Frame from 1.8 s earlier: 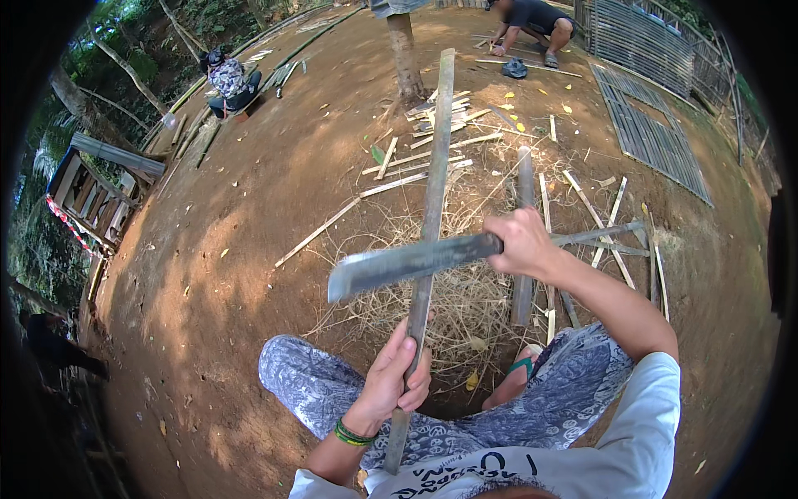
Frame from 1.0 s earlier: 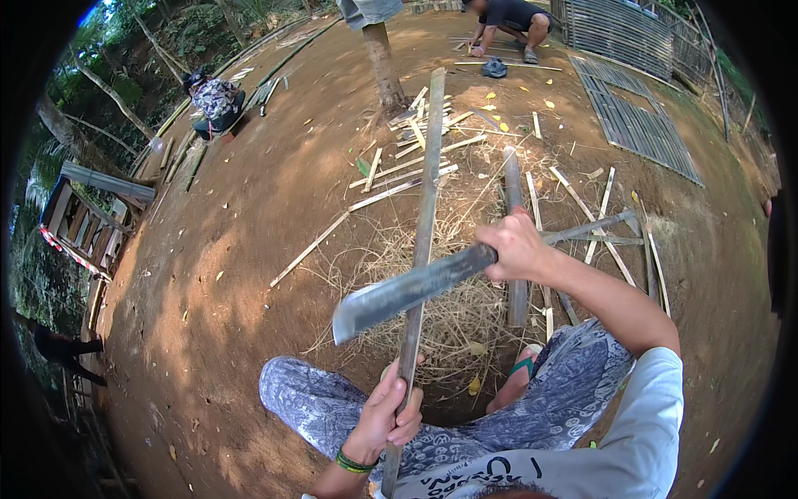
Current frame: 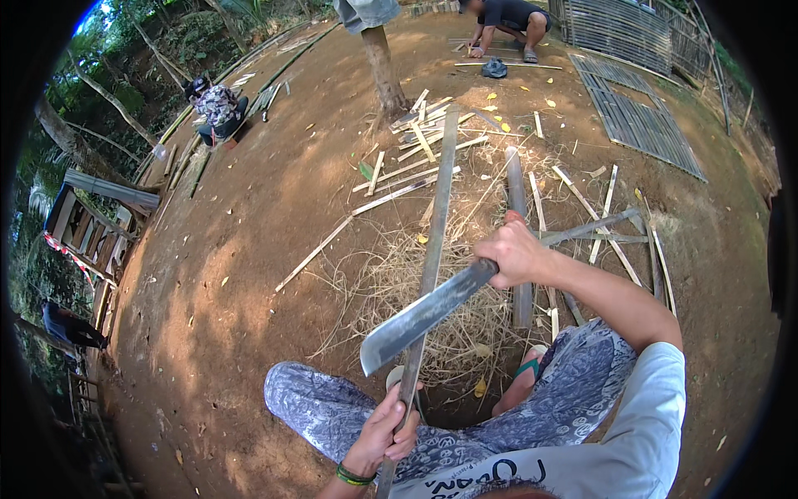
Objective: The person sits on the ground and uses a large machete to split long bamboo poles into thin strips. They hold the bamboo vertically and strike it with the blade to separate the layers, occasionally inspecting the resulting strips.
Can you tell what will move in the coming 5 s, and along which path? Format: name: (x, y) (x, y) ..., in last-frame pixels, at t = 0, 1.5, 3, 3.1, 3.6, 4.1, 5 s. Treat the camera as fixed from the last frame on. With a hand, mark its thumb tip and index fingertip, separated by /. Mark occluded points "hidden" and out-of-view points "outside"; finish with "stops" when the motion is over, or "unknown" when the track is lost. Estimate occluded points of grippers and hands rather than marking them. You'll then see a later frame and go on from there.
large steel machete: (436, 307) (459, 182) (445, 190) (446, 190) (444, 197) (433, 229) (466, 195)
long flat bamboo strip: (426, 289) (412, 258) (462, 264) (463, 264) (460, 277) (455, 303) (417, 373)
left hand: (397, 404)/(418, 388) (406, 350)/(423, 329) (453, 347)/(456, 321) (452, 347)/(455, 321) (448, 349)/(456, 324) (436, 364)/(449, 345) (398, 428)/(412, 407)
right hand: (494, 256)/(496, 254) (506, 217)/(519, 222) (473, 248)/(480, 251) (474, 249)/(481, 252) (477, 252)/(484, 253) (472, 268)/(478, 266) (502, 222)/(508, 224)

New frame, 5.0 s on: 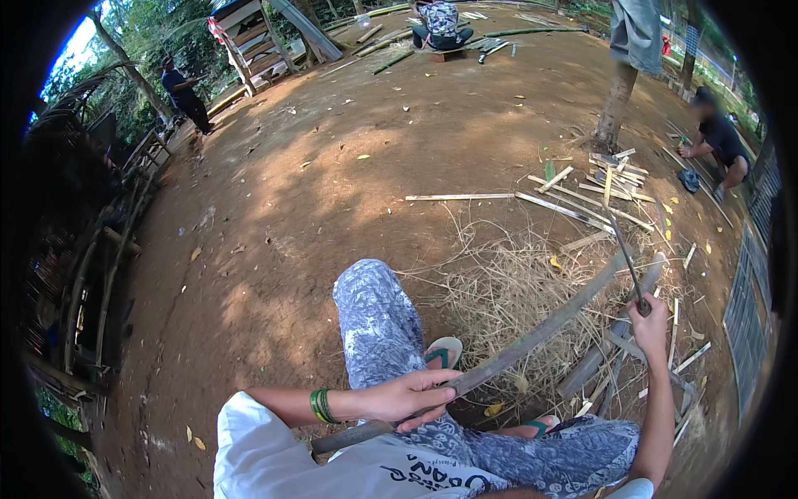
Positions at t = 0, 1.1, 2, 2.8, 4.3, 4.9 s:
large steel machete: (627, 262) (518, 306) (522, 302) (586, 246) (615, 261) (533, 305)
long flat bamboo strip: (505, 359) (562, 275) (569, 287) (567, 306) (537, 303) (563, 303)
left hand: (452, 389)/(472, 381) (547, 292)/(559, 287) (544, 314)/(561, 315) (528, 343)/(548, 342) (513, 330)/(531, 315) (560, 343)/(556, 341)
right hand: (633, 306)/(634, 311) (573, 333)/(580, 330) (586, 320)/(591, 321) (617, 301)/(618, 308) (623, 303)/(634, 317) (578, 333)/(586, 332)

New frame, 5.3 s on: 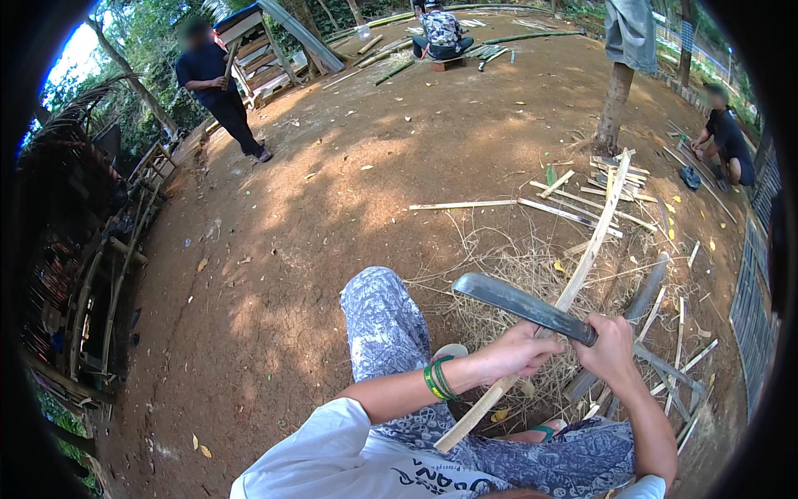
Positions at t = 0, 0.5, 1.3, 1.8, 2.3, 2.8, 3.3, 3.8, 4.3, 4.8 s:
large steel machete: (532, 309) (530, 310) (530, 310) (525, 309) (519, 317) (545, 301) (576, 266) (568, 281) (585, 270) (635, 246)
long flat bamboo strip: (561, 306) (562, 303) (562, 300) (559, 301) (564, 295) (574, 284) (565, 294) (558, 301) (541, 303) (534, 316)
left hand: (560, 346)/(563, 333) (561, 344)/(565, 341) (560, 334)/(551, 349) (554, 320)/(536, 349) (547, 335)/(545, 346) (534, 350)/(548, 322) (512, 367)/(528, 339) (490, 379)/(508, 352) (459, 392)/(478, 371) (439, 404)/(460, 380)
right hand: (578, 335)/(586, 334) (574, 336)/(583, 335) (571, 338)/(581, 336) (565, 344)/(578, 334) (573, 339)/(586, 333) (602, 329)/(607, 334) (611, 318)/(615, 325) (621, 314)/(622, 318) (635, 307)/(634, 316) (650, 305)/(649, 312)

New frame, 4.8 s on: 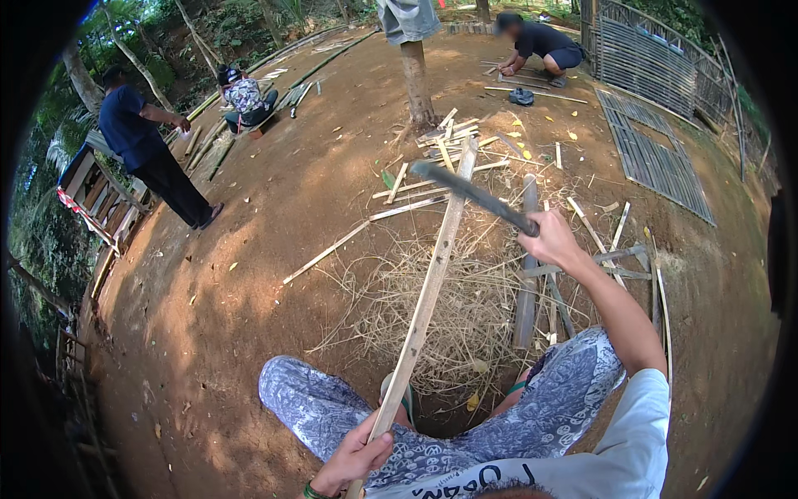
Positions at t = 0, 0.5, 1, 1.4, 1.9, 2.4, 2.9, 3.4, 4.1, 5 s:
large steel machete: (480, 197) (459, 214) (482, 162) (524, 137) (425, 273) (454, 232) (478, 200) (456, 259) (509, 176) (457, 228)
long flat bamboo strip: (421, 318) (406, 296) (458, 244) (438, 258) (441, 254) (436, 278) (428, 289) (425, 294) (419, 321) (437, 279)
left hand: (392, 437)/(397, 408) (398, 369)/(391, 337) (442, 339)/(424, 299) (422, 353)/(404, 314) (435, 361)/(417, 317) (421, 385)/(407, 344) (410, 399)/(397, 362) (401, 414)/(391, 378) (388, 435)/(383, 402) (411, 393)/(403, 356)
right hand: (527, 234)/(532, 240) (496, 259)/(508, 263) (474, 242)/(474, 243) (504, 216)/(507, 226) (492, 268)/(497, 266) (516, 252)/(521, 257) (522, 244)/(528, 248) (519, 257)/(522, 261) (544, 229)/(543, 233) (512, 257)/(516, 257)

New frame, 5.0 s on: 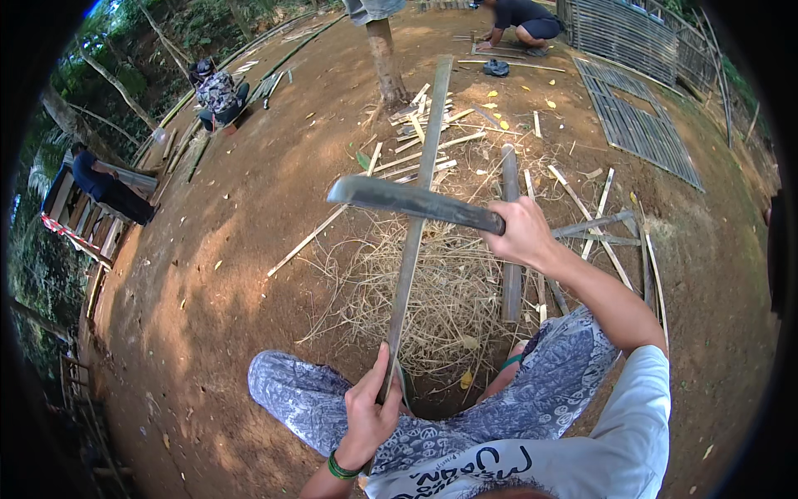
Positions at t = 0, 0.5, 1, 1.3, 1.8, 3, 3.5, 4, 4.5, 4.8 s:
large steel machete: (426, 205) (432, 232) (486, 152) (447, 207) (429, 237) (400, 306) (429, 191) (422, 211) (429, 247) (436, 237)
long flat bamboo strip: (409, 259) (418, 279) (414, 302) (416, 287) (421, 297) (417, 241) (424, 246) (417, 251) (424, 268) (425, 277)
left hand: (394, 380)/(381, 342) (387, 400)/(379, 366) (382, 414)/(377, 380) (381, 415)/(377, 381) (390, 412)/(384, 378) (413, 329)/(412, 315) (418, 340)/(418, 319) (410, 354)/(408, 330) (404, 382)/(398, 359) (399, 396)/(392, 371)
right hand: (487, 230)/(492, 230) (497, 223)/(502, 227) (523, 205)/(526, 210) (512, 216)/(513, 220) (495, 241)/(496, 240) (472, 290)/(472, 281) (487, 233)/(493, 235) (494, 228)/(499, 233) (498, 226)/(501, 230) (503, 222)/(507, 223)

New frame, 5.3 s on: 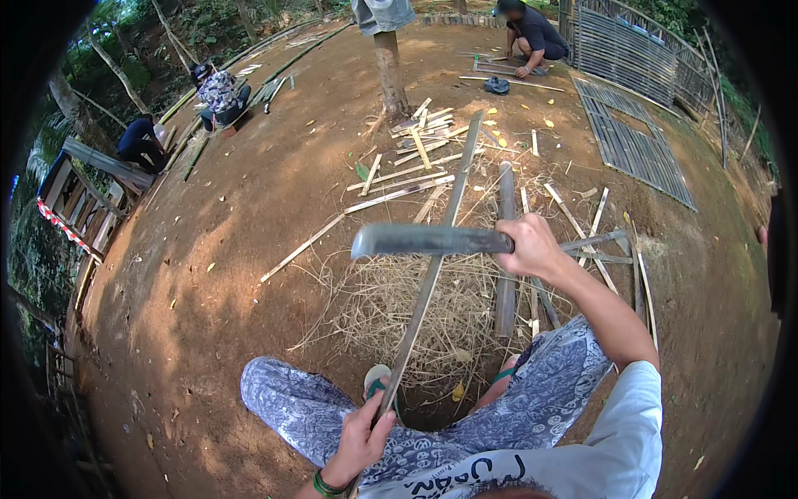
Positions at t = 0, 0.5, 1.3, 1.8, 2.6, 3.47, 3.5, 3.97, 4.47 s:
large steel machete: (443, 240) (555, 136) (542, 133) (556, 126) (399, 314) (427, 227) (424, 228) (411, 293) (434, 226)
long flat bamboo strip: (421, 303) (430, 315) (455, 294) (457, 294) (436, 244) (427, 270) (424, 272) (430, 263) (419, 280)
left hand: (391, 414)/(390, 395) (379, 437)/(372, 417) (398, 414)/(384, 397) (397, 419)/(384, 407) (426, 325)/(430, 321) (414, 347)/(412, 352) (414, 348)/(411, 353) (409, 364)/(406, 367) (399, 380)/(396, 384)
right hand: (506, 236)/(510, 238) (554, 189)/(555, 198) (516, 201)/(513, 209) (514, 202)/(514, 211) (477, 298)/(482, 290) (488, 250)/(491, 250) (487, 252)/(491, 252) (485, 254)/(491, 252) (494, 239)/(499, 245)

